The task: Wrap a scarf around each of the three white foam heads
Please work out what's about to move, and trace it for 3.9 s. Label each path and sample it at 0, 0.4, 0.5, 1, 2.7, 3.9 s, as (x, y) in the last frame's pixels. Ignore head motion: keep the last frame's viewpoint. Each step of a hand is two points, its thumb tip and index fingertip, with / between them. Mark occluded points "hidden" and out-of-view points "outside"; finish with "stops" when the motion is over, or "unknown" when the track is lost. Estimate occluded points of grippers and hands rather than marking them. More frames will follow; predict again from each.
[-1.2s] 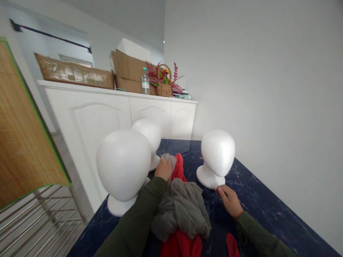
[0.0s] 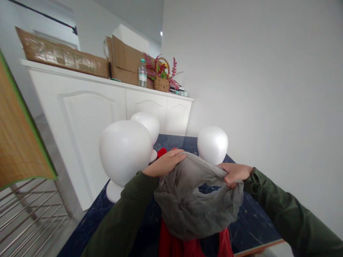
gray scarf: (198, 203) (200, 199) (200, 199) (197, 199) (189, 207) (206, 195)
left hand: (185, 154)/(188, 155) (194, 180)/(193, 173) (195, 175)/(194, 175) (195, 160)/(199, 162) unknown
right hand: (226, 181)/(215, 183) (218, 171)/(213, 174) (218, 171)/(214, 176) (200, 179)/(192, 175) (186, 199)/(192, 193) (217, 167)/(213, 166)

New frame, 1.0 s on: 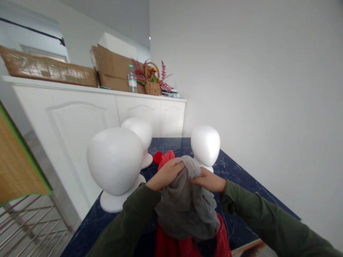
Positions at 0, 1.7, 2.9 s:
gray scarf: (188, 201) (183, 209) (196, 196)
right hand: (191, 180)/(184, 177) (180, 201)/(186, 194) (207, 166)/(204, 166)

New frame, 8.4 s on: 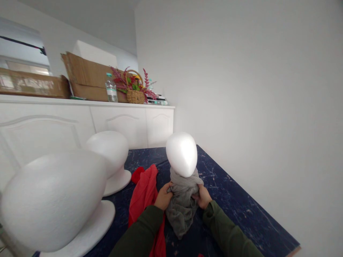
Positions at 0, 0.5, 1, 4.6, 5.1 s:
white foam head: (182, 157) (193, 147) (200, 141) (196, 145) (196, 145)
gray scarf: (183, 201) (192, 180) (196, 170) (169, 200) (169, 200)

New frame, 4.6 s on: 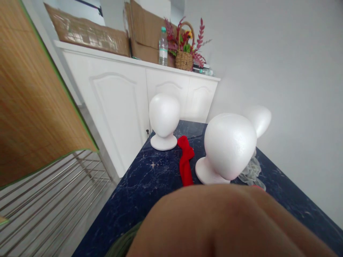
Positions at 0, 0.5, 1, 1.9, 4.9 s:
coral pink scarf: hidden hidden (268, 203) (243, 212) (214, 180)

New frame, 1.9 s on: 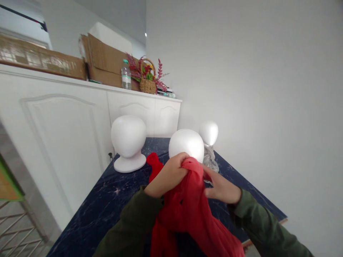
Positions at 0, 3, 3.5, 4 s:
coral pink scarf: (193, 203) (182, 189) (181, 192) (177, 184)
right hand: (203, 189)/(193, 166) (191, 184)/(187, 175) (188, 186)/(183, 179) (187, 192)/(184, 183)

